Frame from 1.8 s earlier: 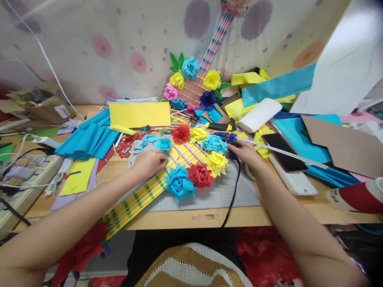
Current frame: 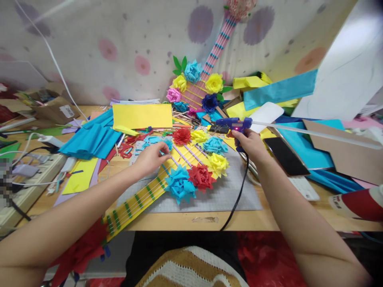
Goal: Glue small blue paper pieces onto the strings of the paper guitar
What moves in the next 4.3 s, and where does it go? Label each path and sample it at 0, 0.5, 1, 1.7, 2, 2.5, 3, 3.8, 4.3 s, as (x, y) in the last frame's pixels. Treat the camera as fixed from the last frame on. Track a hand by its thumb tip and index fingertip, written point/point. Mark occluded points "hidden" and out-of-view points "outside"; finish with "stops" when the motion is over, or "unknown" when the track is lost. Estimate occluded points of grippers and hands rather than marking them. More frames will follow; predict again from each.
blue hot glue gun: (236, 126) (225, 122) (203, 123) (222, 122) (223, 124) (222, 123) (224, 124) (208, 133) (206, 134)
left hand: (171, 157)/(168, 155) (181, 153)/(181, 138) (187, 153)/(183, 132) (174, 152)/(180, 147) (174, 147)/(180, 144) (180, 149)/(182, 144) (181, 145)/(182, 144) (180, 142)/(173, 140) (178, 142)/(173, 139)
right hand: (231, 131)/(232, 135) (220, 128)/(223, 134) (191, 141)/(196, 133) (208, 131)/(215, 132) (210, 132)/(216, 132) (209, 133)/(215, 131) (211, 133)/(217, 131) (203, 140)/(207, 141) (201, 142)/(205, 143)

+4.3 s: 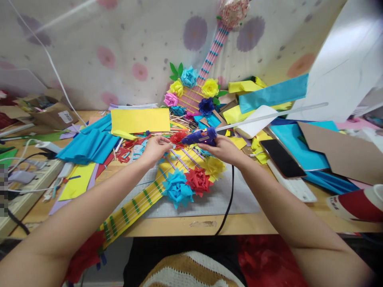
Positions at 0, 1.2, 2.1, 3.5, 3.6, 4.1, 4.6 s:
blue hot glue gun: (202, 138) (199, 139) (215, 135) (230, 144) stops
small blue paper piece: (174, 146) (174, 146) (158, 135) (171, 129) (174, 128) (180, 130) (184, 136)
left hand: (175, 146)/(170, 143) (175, 145)/(169, 144) (159, 136)/(155, 135) (178, 148)/(178, 130) (180, 149)/(180, 130) (178, 150)/(182, 129) (178, 147)/(179, 129)
right hand: (197, 145)/(202, 146) (195, 148)/(196, 147) (209, 143)/(214, 147) (227, 161)/(234, 163) (211, 156)/(215, 154) (180, 148)/(181, 141) (180, 147)/(184, 140)

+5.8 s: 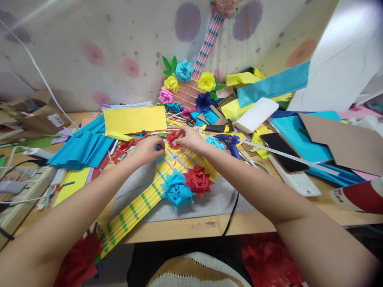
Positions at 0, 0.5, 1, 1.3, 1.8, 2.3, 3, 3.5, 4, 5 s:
small blue paper piece: (175, 143) (167, 137) (165, 146) (165, 147) (164, 148) (164, 147) hidden hidden hidden hidden
small blue paper piece: hidden hidden hidden hidden hidden hidden hidden hidden (175, 160) (181, 146)
left hand: (163, 149)/(164, 149) (160, 151)/(162, 151) (159, 151)/(161, 152) (160, 151)/(161, 152) (159, 151)/(161, 152) (160, 150)/(161, 150) (141, 110)/(137, 111) (108, 104)/(105, 106) unknown
right hand: (178, 142)/(177, 137) (171, 138)/(169, 136) (169, 146)/(166, 144) (168, 148)/(166, 144) (167, 148)/(163, 145) (167, 148)/(162, 143) (173, 148)/(169, 142) (174, 148)/(170, 142) (176, 157)/(177, 155) (188, 150)/(183, 144)

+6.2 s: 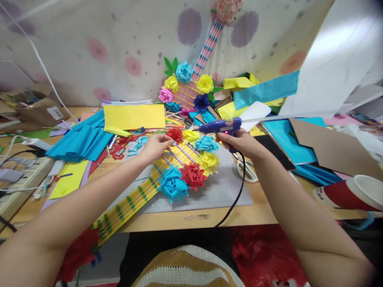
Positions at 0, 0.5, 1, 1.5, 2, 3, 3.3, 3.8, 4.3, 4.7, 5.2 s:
blue hot glue gun: (223, 128) (198, 134) (197, 133) (198, 132) (232, 124) (222, 138) stops
small blue paper piece: (175, 143) (174, 142) (175, 142) (175, 141) (172, 142) (175, 128) (177, 127) (175, 141) (175, 142) (171, 147) (166, 147)
left hand: (175, 142)/(173, 144) (173, 141)/(173, 143) (174, 141)/(173, 142) (175, 142)/(174, 143) (172, 141)/(171, 141) (172, 145)/(179, 129) (172, 146)/(178, 125) (160, 133)/(164, 131) (166, 150)/(170, 146) (162, 146)/(162, 147) (160, 146)/(161, 147)
right hand: (217, 134)/(217, 140) (193, 142)/(194, 140) (192, 141)/(196, 141) (192, 140)/(195, 140) (223, 125)/(223, 134) (211, 143)/(222, 148) (173, 147)/(174, 137) (174, 145)/(177, 138) (178, 141)/(175, 140) (174, 145)/(171, 146) (168, 146)/(165, 146)

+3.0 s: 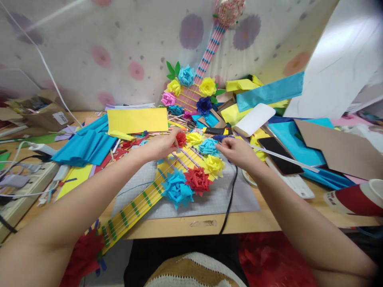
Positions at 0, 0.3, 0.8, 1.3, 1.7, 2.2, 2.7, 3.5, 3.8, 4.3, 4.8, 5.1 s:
small blue paper piece: (179, 132) (181, 131) (179, 145) (179, 146) (175, 151) (169, 150) (167, 151) (166, 149) hidden hidden hidden hidden
left hand: (176, 149)/(182, 133) (176, 150)/(182, 128) (164, 137)/(168, 135) (170, 153)/(173, 149) (165, 150)/(166, 151) (164, 150)/(165, 151) (163, 150)/(165, 151) (163, 150)/(165, 151) (162, 146)/(166, 144) (159, 141)/(162, 134) (151, 136)/(149, 132) (152, 141)/(150, 137)
right hand: (216, 146)/(227, 151) (177, 151)/(178, 141) (177, 149)/(181, 142) (182, 144)/(179, 144) (177, 149)/(174, 150) (171, 150)/(169, 150) (171, 152)/(166, 151) (169, 149)/(166, 145) (167, 151)/(166, 144) (170, 147)/(170, 139) (174, 160)/(173, 158) (173, 156)/(173, 158)

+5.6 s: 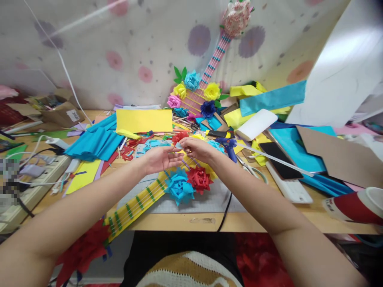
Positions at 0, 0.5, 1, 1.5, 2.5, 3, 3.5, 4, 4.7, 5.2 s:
blue hot glue gun: (227, 144) (227, 144) (227, 144) (228, 144) (206, 143) (207, 143) (207, 140) (238, 140) (230, 146) (230, 146)
small blue paper piece: (181, 150) (187, 152) (185, 150) (185, 150) (184, 150) (185, 150) (184, 150) (184, 146) (177, 134) (187, 134)
left hand: (176, 148)/(181, 149) (187, 154)/(186, 150) (186, 150)/(179, 146) (188, 151)/(182, 150) (183, 150)/(181, 150) (183, 150)/(183, 150) (184, 151)/(182, 150) (184, 147)/(180, 146) (186, 153)/(184, 138) (184, 156)/(188, 134)
right hand: (182, 146)/(180, 145) (190, 151)/(184, 146) (226, 158)/(231, 160) (222, 149)/(228, 149) (203, 151)/(206, 150) (203, 151)/(209, 151) (203, 148)/(206, 146) (231, 144)/(234, 145) (227, 161)/(232, 163) (186, 153)/(184, 149)

